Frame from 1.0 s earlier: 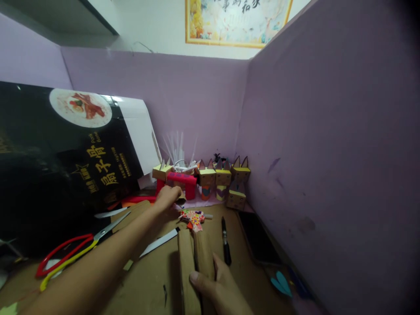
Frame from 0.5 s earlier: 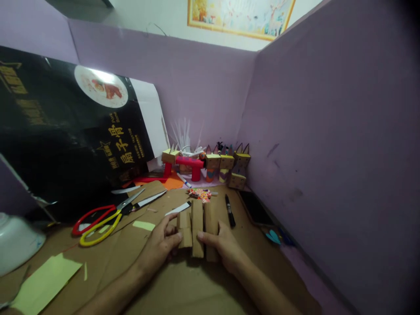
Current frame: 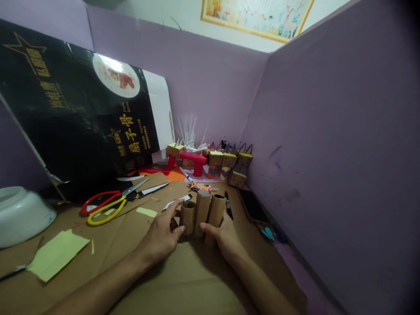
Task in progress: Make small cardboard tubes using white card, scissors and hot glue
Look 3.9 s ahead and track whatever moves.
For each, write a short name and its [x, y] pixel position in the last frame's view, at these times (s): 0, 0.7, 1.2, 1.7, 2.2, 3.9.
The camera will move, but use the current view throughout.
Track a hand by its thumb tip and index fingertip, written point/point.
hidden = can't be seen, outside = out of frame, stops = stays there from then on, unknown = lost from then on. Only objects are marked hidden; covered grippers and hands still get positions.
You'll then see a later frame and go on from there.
short cardboard tube: [188, 217] [186, 225] [185, 223] hidden hidden [179, 205]
long cardboard tube with white end: [202, 213] [201, 215] [199, 214] [195, 219] hidden [195, 166]
long open cardboard tube: [215, 218] [214, 219] [213, 218] [209, 223] [211, 220] [203, 216]
left hand: [182, 228]/[183, 201] [182, 236]/[187, 227] [185, 237]/[190, 224] [172, 207]/[167, 197] unknown
right hand: [201, 225]/[206, 205] [198, 230]/[203, 217] [197, 227]/[203, 212] [195, 228]/[199, 214] [196, 228]/[200, 213] [195, 231]/[199, 205]

